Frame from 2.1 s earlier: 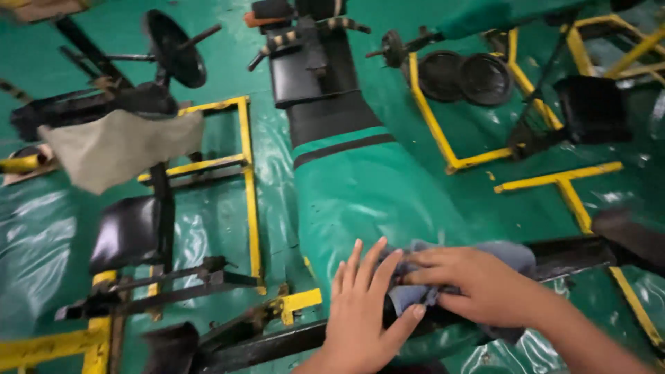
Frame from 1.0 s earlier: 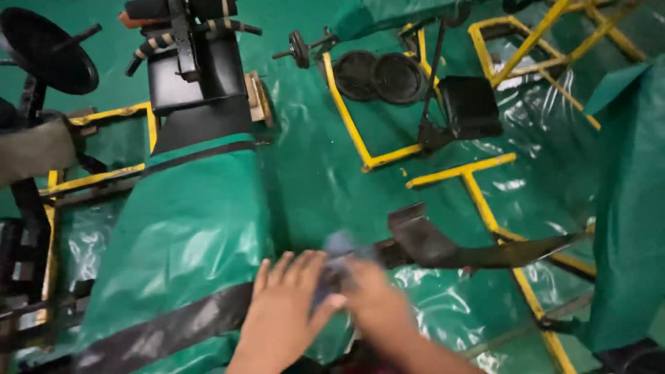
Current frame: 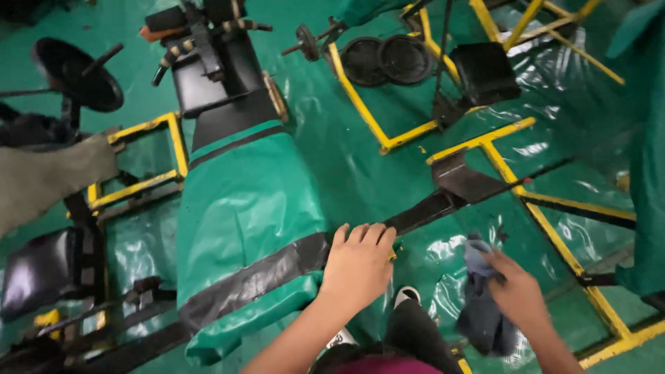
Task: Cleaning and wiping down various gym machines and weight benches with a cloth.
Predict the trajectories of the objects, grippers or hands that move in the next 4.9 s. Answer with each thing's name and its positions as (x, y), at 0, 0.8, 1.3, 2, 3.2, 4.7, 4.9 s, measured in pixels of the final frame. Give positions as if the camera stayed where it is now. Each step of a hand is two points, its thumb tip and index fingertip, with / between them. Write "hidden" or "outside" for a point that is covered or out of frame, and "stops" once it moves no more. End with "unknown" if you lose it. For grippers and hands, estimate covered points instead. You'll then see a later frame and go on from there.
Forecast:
blue-grey cleaning cloth: (484, 301) (533, 241) (521, 236) (534, 224) (521, 188) (474, 201) (547, 150)
left hand: (386, 264)/(388, 231) (531, 256)/(516, 227) (522, 243)/(498, 225) (534, 260)/(529, 241) (516, 212)/(535, 184) (574, 167)/(549, 136) (580, 185)/(562, 157)
right hand: (488, 281)/(482, 254) (557, 249)/(561, 210) (540, 224)/(532, 210) (560, 229)/(526, 187) (477, 223)/(477, 216) (482, 204)/(474, 182) (554, 164)/(543, 157)

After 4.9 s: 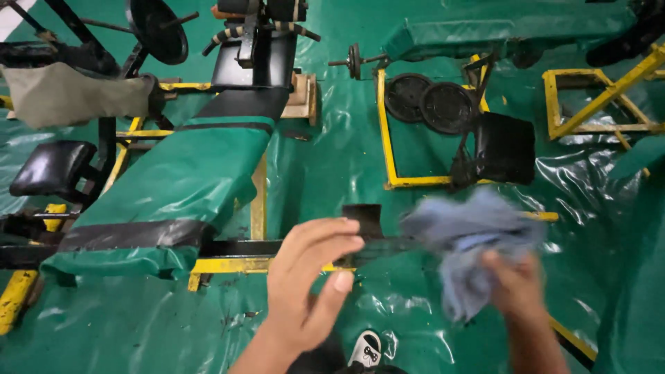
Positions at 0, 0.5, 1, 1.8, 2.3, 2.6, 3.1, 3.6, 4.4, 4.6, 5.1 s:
blue-grey cleaning cloth: (470, 241) (420, 219) (452, 164) (391, 189) (375, 213) (347, 206) (417, 209) (428, 245) (414, 239) (380, 176) (398, 218)
left hand: (352, 272)/(356, 239) (408, 260)/(423, 240) (429, 217)/(454, 201) (462, 214)/(462, 210) (379, 273)/(344, 224) (369, 252)/(330, 181) (368, 265)/(345, 184) (345, 265)/(337, 217) (345, 282)/(333, 241) (358, 274)/(327, 230) (381, 284)/(336, 256)
right hand: (469, 258)/(465, 246) (439, 239)/(434, 208) (472, 197)/(479, 160) (437, 211)/(394, 197) (419, 232)/(383, 227) (382, 234)/(346, 221) (446, 237)/(417, 212) (444, 262)/(437, 236) (425, 247)/(422, 222) (408, 204)/(389, 171) (445, 227)/(404, 224)

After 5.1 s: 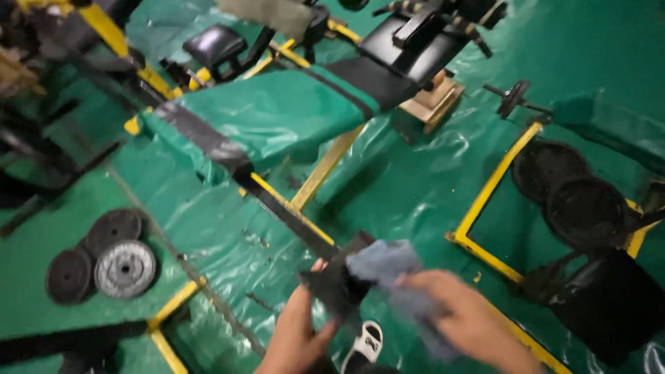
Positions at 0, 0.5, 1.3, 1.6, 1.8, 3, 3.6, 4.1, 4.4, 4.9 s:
blue-grey cleaning cloth: (400, 278) (366, 326) (373, 304) (392, 328) (386, 308) (348, 296) (363, 323) outside outside outside
left hand: (337, 318)/(319, 266) (340, 320)/(316, 271) (343, 308)/(339, 263) (330, 311)/(337, 268) (334, 306)/(341, 268) (318, 311)/(326, 277) (311, 335)/(324, 311) outside outside outside
right hand: (437, 324)/(400, 288) (376, 319)/(375, 295) (381, 309)/(391, 293) (390, 345)/(405, 318) (390, 314)/(399, 304) (368, 300)/(366, 289) (377, 352)/(388, 315) outside outside outside

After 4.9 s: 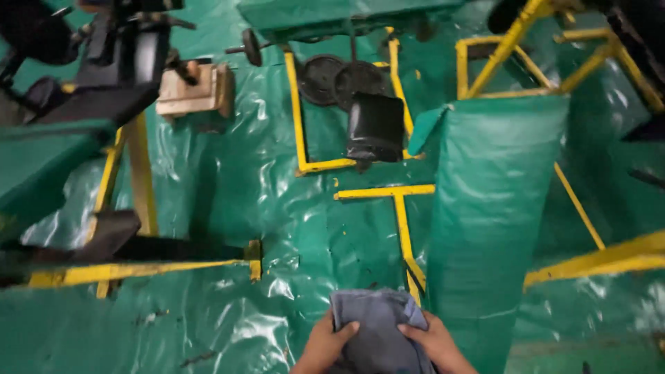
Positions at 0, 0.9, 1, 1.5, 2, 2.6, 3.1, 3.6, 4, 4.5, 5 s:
blue-grey cleaning cloth: (377, 330) (448, 308) (473, 287) (494, 237) (527, 107) (513, 165) (527, 113) (490, 220) (500, 137) (486, 109) (484, 104)
left hand: (356, 324)/(347, 306) (414, 280)/(414, 258) (437, 259)/(431, 226) (459, 234)/(483, 212) (497, 114)/(505, 79) (467, 184)/(488, 160) (509, 123)/(508, 79) (454, 245)/(466, 215) (460, 165)/(471, 127) (472, 100)/(463, 79) (462, 102)/(457, 78)
right hand: (402, 328)/(400, 316) (491, 336)/(496, 326) (529, 315)/(538, 305) (463, 255)/(489, 232) (502, 112)/(523, 85) (479, 182)/(513, 160) (483, 130)/(492, 100) (444, 246)/(455, 216) (452, 156)/(455, 127) (456, 111)/(469, 88) (502, 76)/(511, 72)

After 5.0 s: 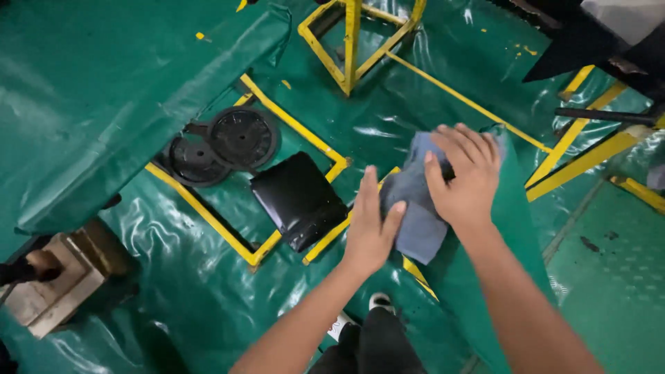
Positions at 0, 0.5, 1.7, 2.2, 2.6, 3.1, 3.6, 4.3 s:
blue-grey cleaning cloth: (428, 197) (468, 198) (232, 163) (110, 122) (109, 123) (163, 86) (170, 76) (160, 72)
left hand: (402, 207)/(371, 171) (455, 230)/(460, 173) (225, 158)/(215, 142) (126, 153)/(99, 133) (126, 151)/(98, 133) (188, 132)/(151, 84) (192, 109)/(154, 69) (172, 89)/(152, 71)
right hand: (426, 158)/(431, 144) (468, 210)/(492, 178) (227, 154)/(234, 124) (119, 141)/(115, 116) (108, 135)/(103, 115) (182, 100)/(166, 73) (185, 83)/(175, 62) (178, 79)/(172, 55)

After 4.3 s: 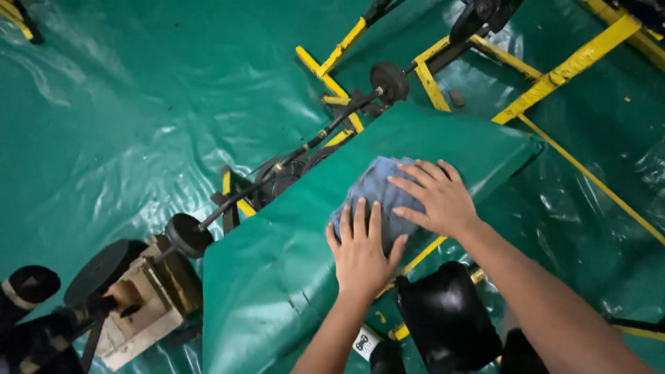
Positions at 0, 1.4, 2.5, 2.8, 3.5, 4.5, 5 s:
blue-grey cleaning cloth: (380, 203) (375, 174) (326, 158) (341, 180) (386, 192) (395, 197) (399, 198)
left hand: (403, 237)/(374, 204) (399, 197)/(356, 171) (359, 162)/(320, 156) (376, 151)/(340, 128) (394, 211)/(384, 181) (423, 237)/(379, 188) (418, 229)/(382, 183)
right hand: (397, 212)/(393, 178) (392, 201)/(373, 174) (346, 169)/(327, 156) (375, 186)/(348, 170) (421, 205)/(396, 197) (419, 224)/(390, 196) (415, 228)/(397, 191)

